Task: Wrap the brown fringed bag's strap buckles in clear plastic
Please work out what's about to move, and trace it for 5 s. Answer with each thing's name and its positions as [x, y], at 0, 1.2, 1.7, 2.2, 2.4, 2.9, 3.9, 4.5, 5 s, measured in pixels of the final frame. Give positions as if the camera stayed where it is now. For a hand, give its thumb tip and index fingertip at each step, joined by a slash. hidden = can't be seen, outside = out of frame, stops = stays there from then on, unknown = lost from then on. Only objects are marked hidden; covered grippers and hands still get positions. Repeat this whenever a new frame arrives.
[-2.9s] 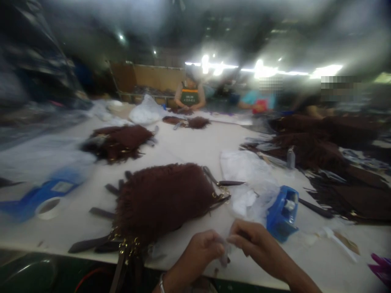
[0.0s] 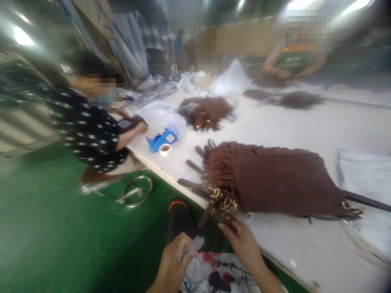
small clear plastic sleeve: [193, 247] [176, 266] [181, 269] [186, 268] [190, 269] [208, 257] [229, 234] [231, 218] [235, 215]
brown strap with gold buckle: [226, 218] [203, 233] [205, 232] [207, 232] [207, 232] [218, 229] [229, 224] [230, 214] [234, 212]
left hand: [194, 249]/[191, 254] [177, 265]/[176, 270] [180, 267]/[181, 269] [193, 273]/[192, 265] [193, 266]/[196, 263] [208, 254]/[208, 261] [230, 217]/[236, 224] [230, 209]/[236, 212] [234, 204]/[240, 208]
right hand: [223, 223]/[223, 227] [195, 235]/[198, 237] [195, 235]/[199, 237] [197, 237]/[201, 232] [199, 238]/[202, 235] [216, 232]/[214, 229] [238, 217]/[233, 216] [241, 213]/[235, 213] unknown

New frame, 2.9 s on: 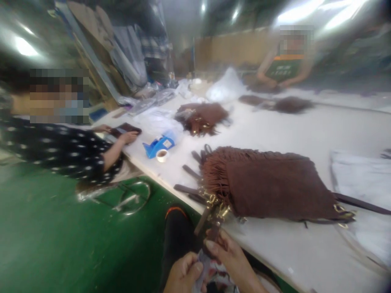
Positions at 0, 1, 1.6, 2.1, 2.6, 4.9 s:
small clear plastic sleeve: [203, 265] [224, 241] [225, 224] [229, 221] [232, 229] hidden
brown strap with gold buckle: [213, 236] [225, 230] [226, 219] [230, 217] [231, 224] hidden
left hand: [203, 262]/[203, 270] [224, 223]/[231, 230] [224, 214]/[231, 218] [228, 210]/[234, 214] [229, 208]/[234, 219] unknown
right hand: [210, 239]/[209, 236] [233, 223]/[228, 222] [235, 219]/[231, 219] unknown

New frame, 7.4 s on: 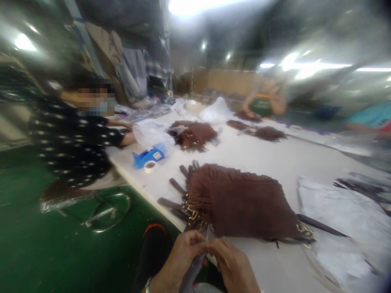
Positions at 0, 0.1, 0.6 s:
left hand: [211, 241]/[208, 247] [211, 240]/[208, 247] [205, 249]/[206, 246]
right hand: [215, 251]/[205, 253] [216, 251]/[205, 251] [216, 248]/[204, 242]

